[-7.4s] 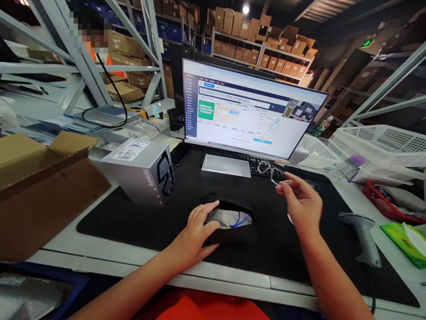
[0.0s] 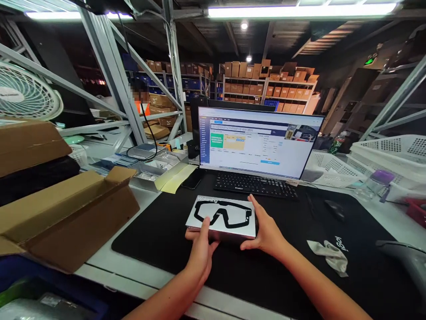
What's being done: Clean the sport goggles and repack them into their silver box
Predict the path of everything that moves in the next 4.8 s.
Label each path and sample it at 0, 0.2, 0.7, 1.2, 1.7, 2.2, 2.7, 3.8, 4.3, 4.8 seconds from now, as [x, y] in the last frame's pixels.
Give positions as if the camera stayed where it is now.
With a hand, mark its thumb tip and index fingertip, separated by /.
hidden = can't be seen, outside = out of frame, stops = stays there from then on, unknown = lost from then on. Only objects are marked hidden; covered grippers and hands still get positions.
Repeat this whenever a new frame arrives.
silver box sleeve with goggle print: [222, 220] [232, 214] [246, 233] [250, 236] stops
left hand: [210, 216]/[203, 218] [214, 221]/[205, 219] [217, 198]/[215, 200] [232, 192]/[232, 184] [233, 195]/[232, 184] [234, 194]/[232, 185] [233, 194]/[232, 185] [230, 187]/[231, 183] [230, 188]/[232, 183] [232, 190]/[232, 183]
right hand: [238, 250]/[249, 195] [249, 235]/[257, 191] [271, 271]/[271, 213] [330, 208]/[340, 202] [330, 210]/[331, 204] [330, 210]/[331, 204] [331, 211]/[332, 204] [242, 186]/[243, 182] [241, 184]/[242, 181] [252, 181]/[256, 178]

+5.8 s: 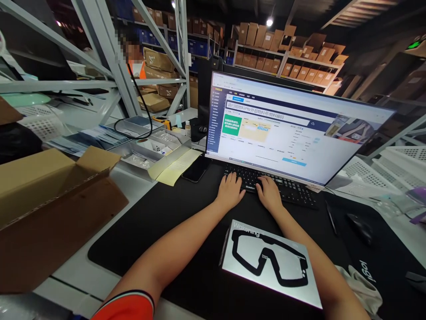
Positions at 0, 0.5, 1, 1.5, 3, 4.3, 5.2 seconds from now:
left hand: [244, 190]/[240, 178] [239, 185]/[236, 180] [243, 187]/[238, 177] [243, 189]/[239, 180] [243, 186]/[242, 179] [263, 185]/[263, 184] [295, 312]/[317, 266]
right hand: [258, 184]/[257, 178] [255, 186]/[253, 182] [255, 185]/[253, 181] [251, 182]/[251, 177] [254, 186]/[253, 180] [356, 229]/[365, 219] [351, 225]/[351, 215]

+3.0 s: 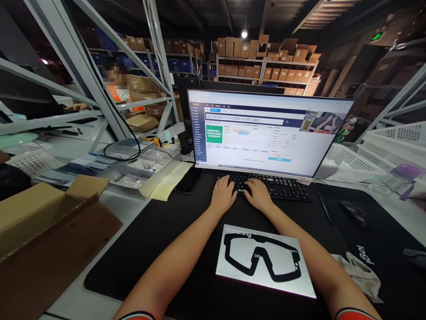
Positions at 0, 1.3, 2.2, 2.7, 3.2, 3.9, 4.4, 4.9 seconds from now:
silver box sleeve with goggle print: [262, 259] [262, 259] [264, 258] [240, 216] [228, 212] [229, 218] [228, 218] [234, 235]
grey barcode scanner: [416, 259] [416, 259] [416, 259] [416, 259] outside [336, 280] [400, 286] outside
left hand: [235, 190]/[233, 183] [250, 186]/[251, 185] [290, 306]/[308, 256] [218, 194]/[220, 192] [200, 200]/[213, 204] [202, 204]/[213, 205] [201, 201]/[204, 201] [212, 212]/[205, 199]
right hand: [246, 189]/[244, 183] [350, 214]/[356, 203] [345, 211]/[344, 202] [390, 206]/[395, 198] outside outside/[321, 313] unknown

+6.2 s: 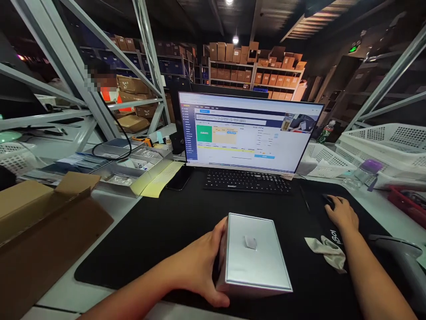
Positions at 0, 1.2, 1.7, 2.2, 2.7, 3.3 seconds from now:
silver inner box tray: [256, 252] [267, 247] [267, 248] [268, 247] [268, 249] [260, 249]
silver box sleeve with goggle print: [252, 262] [258, 258] [259, 258] [261, 258] [260, 257] [253, 260]
left hand: [223, 308]/[231, 217] [222, 306]/[235, 225] stops

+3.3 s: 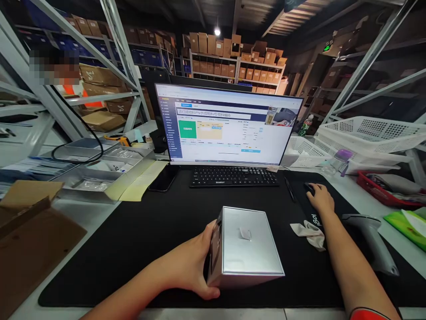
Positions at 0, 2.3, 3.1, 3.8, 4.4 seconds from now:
silver box sleeve with goggle print: [244, 252] [240, 231] [218, 205] stops
yellow sticker sheet: [143, 180] [143, 180] [147, 175] [203, 196] [175, 215]
left hand: [212, 301]/[223, 222] [238, 201]/[232, 178] [132, 190]/[135, 190] [163, 252]/[173, 240] [174, 223]/[189, 216]
right hand: [313, 194]/[311, 186] [240, 237]/[238, 199] unknown

